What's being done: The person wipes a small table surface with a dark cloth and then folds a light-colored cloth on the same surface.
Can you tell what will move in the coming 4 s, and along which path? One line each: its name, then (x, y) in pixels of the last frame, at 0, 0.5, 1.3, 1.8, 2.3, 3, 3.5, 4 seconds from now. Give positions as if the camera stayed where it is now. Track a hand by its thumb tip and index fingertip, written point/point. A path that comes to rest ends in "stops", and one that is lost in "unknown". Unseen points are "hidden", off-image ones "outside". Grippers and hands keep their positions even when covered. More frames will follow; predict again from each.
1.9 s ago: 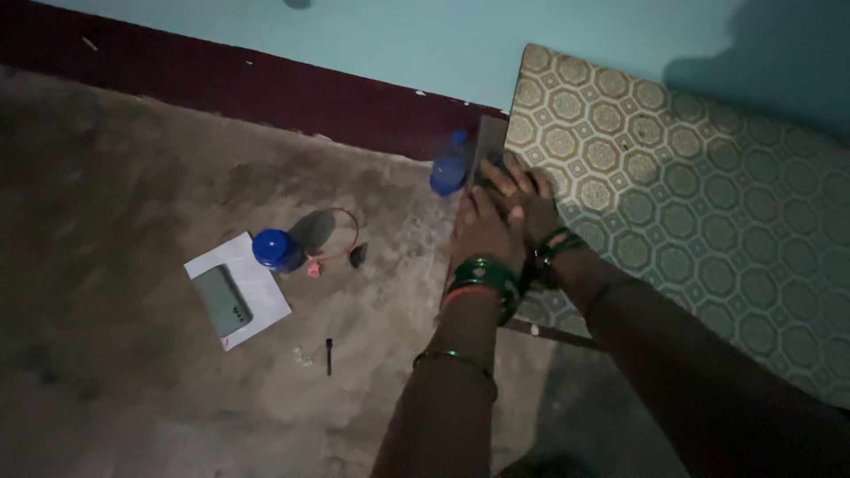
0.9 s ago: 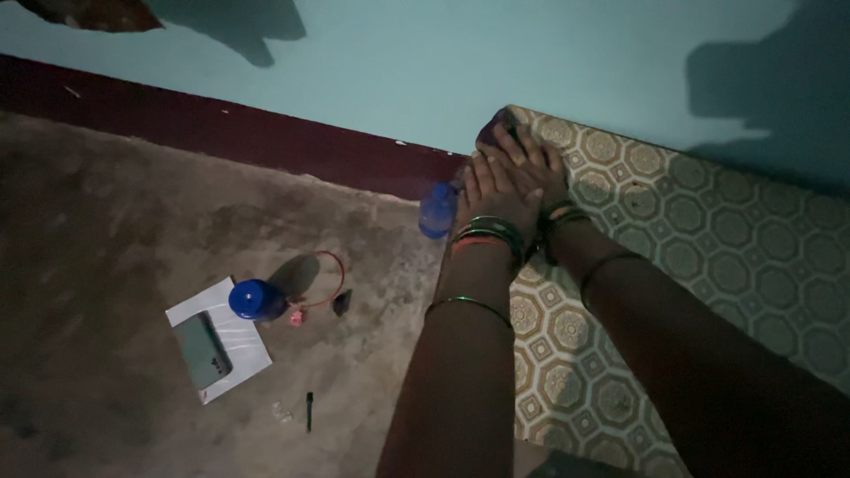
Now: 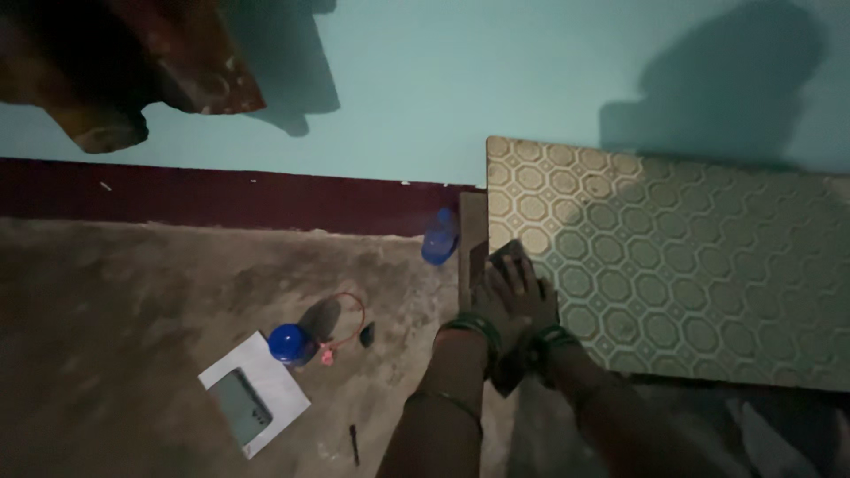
dark wiping cloth: (507, 285) (488, 336) (475, 318) (477, 264) (478, 262) (472, 258) (470, 234) (470, 251)
left hand: (529, 317)/(506, 272) (495, 351)/(483, 324) (431, 280)/(421, 293) (435, 235)/(436, 258) (430, 223)/(434, 238) (427, 221)/(438, 241) (427, 202)/(441, 223) (417, 212)/(431, 229)
right hand: (496, 301)/(490, 267) (472, 341)/(462, 313) (451, 278)/(436, 273) (449, 233)/(445, 226) (448, 233)/(447, 227) (447, 230)/(449, 223) (455, 215)/(457, 209) (458, 221)/(457, 215)

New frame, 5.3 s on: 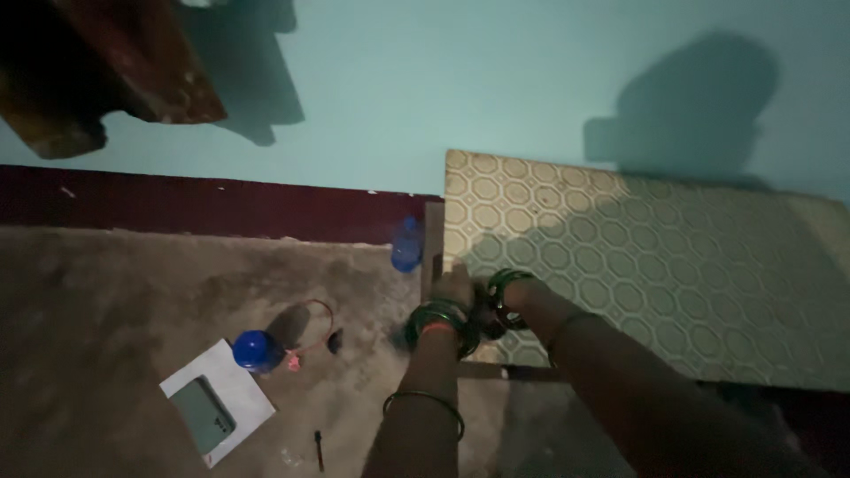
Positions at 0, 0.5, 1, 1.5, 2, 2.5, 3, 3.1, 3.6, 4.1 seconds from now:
dark wiping cloth: (486, 308) (500, 277) (498, 269) (560, 247) (590, 243) (515, 238) (503, 281) (518, 273) (595, 250) (580, 259)
left hand: (462, 268)/(458, 268) (511, 288)/(489, 257) (522, 301)/(499, 257) (575, 271)/(569, 242) (599, 271)/(595, 242) (532, 274)/(521, 233) (524, 316)/(503, 275) (538, 314)/(519, 269) (610, 290)/(602, 248) (591, 309)/(592, 253)
right hand: (488, 304)/(494, 297) (503, 295)/(497, 262) (511, 303)/(505, 262) (572, 276)/(574, 244) (591, 269)/(600, 241) (522, 272)/(529, 234) (517, 325)/(514, 274) (532, 324)/(530, 272) (602, 288)/(609, 250) (584, 302)/(595, 260)

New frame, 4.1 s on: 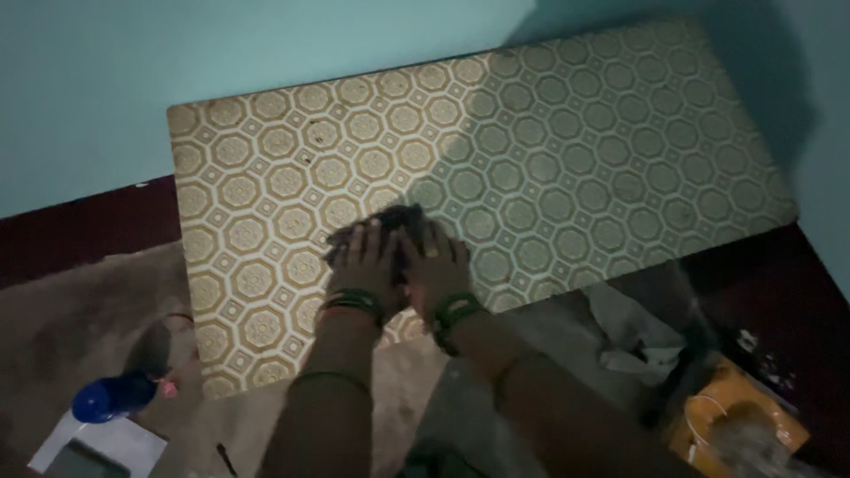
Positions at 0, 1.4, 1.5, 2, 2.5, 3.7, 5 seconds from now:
dark wiping cloth: (385, 236) (228, 194) (244, 214) (248, 285) (348, 292) (512, 212) (673, 176)
left hand: (411, 291)/(395, 225) (266, 241)/(225, 185) (276, 255)/(236, 208) (305, 310)/(258, 290) (394, 300)/(352, 284) (541, 245)/(516, 210) (682, 204)/(678, 176)
right hand: (405, 282)/(403, 231) (236, 243)/(216, 181) (252, 272)/(231, 208) (292, 326)/(253, 281) (396, 315)/(362, 284) (551, 248)/(534, 211) (685, 217)/(697, 178)

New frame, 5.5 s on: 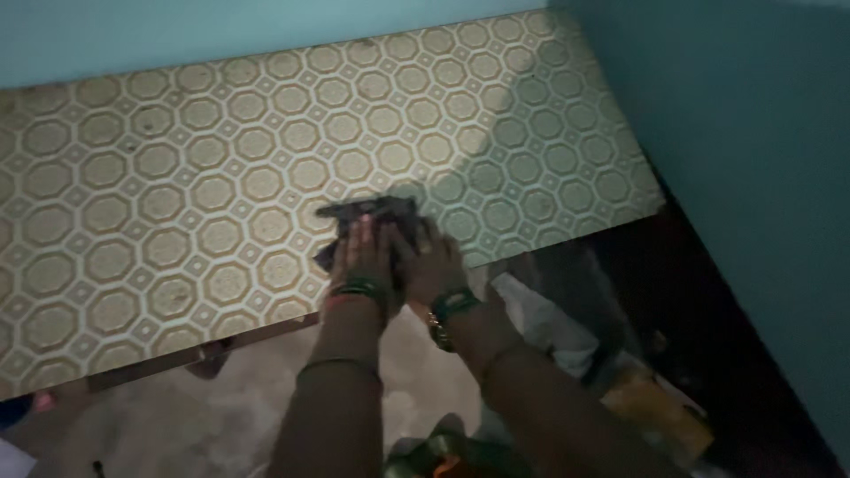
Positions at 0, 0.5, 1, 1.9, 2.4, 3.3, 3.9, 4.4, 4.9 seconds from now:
dark wiping cloth: (375, 228) (242, 235) (264, 147) (445, 33) (410, 3) (187, 166) (166, 79) (72, 99) (18, 231)
left hand: (402, 270)/(383, 221) (306, 289)/(252, 233) (325, 203)/(271, 142) (460, 77)/(450, 36) (410, 41)/outside (253, 238)/(195, 171) (198, 136)/(172, 85) (122, 167)/(69, 108) (68, 263)/outside
right hand: (398, 272)/(393, 226) (286, 269)/(267, 228) (308, 191)/(291, 146) (454, 77)/(464, 41) (403, 70)/(420, 8) (225, 212)/(211, 167) (198, 129)/(194, 86) (92, 145)/(84, 100) (52, 271)/(18, 235)

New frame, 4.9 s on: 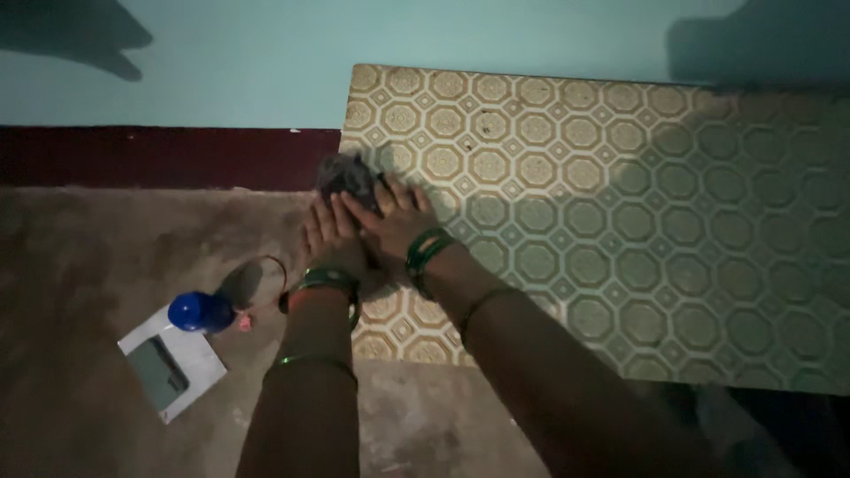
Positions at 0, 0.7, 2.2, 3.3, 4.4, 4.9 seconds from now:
dark wiping cloth: (351, 191) (393, 282) (807, 262) (457, 217) (384, 142) (386, 121)
left hand: (374, 229)/(334, 183) (475, 347)/(404, 291) (801, 323)/(804, 278) (473, 309)/(460, 231) (413, 218)/(395, 145) (402, 180)/(396, 133)
right hand: (363, 234)/(348, 194) (444, 331)/(417, 292) (785, 331)/(830, 290) (471, 280)/(478, 237) (407, 203)/(408, 157) (391, 171)/(407, 135)

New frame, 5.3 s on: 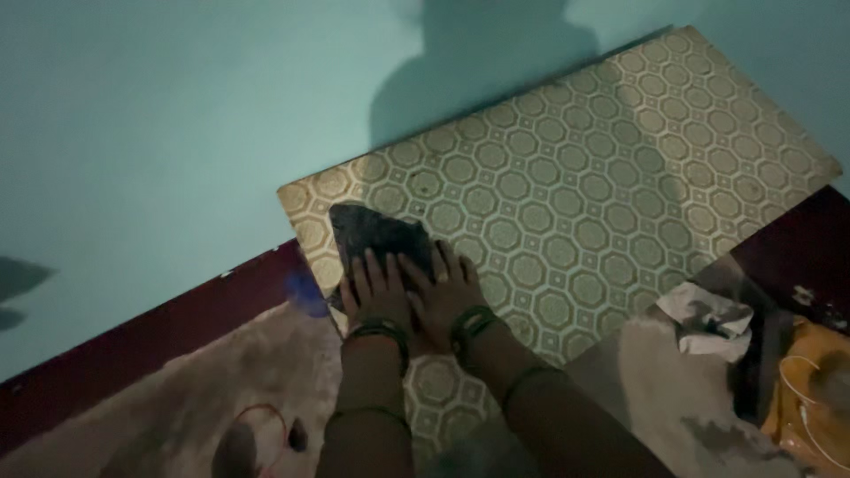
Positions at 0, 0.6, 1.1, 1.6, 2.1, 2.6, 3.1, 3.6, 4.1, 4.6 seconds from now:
dark wiping cloth: (377, 246) (382, 307) (397, 302) (396, 237) (390, 226) (389, 223) (383, 269) (395, 302) (382, 246) (381, 215)
left hand: (409, 293)/(389, 253) (414, 357)/(394, 315) (432, 361)/(408, 311) (422, 296)/(404, 245) (421, 284)/(398, 232) (422, 284)/(395, 228) (414, 319)/(390, 276) (431, 400)/(402, 318) (423, 307)/(393, 254) (409, 265)/(387, 219)
right hand: (409, 292)/(407, 253) (416, 359)/(409, 315) (429, 353)/(422, 313) (421, 288)/(420, 248) (418, 273)/(415, 234) (412, 270)/(413, 230) (413, 320)/(411, 279) (425, 358)/(421, 315) (412, 295)/(410, 255) (406, 261)/(406, 222)

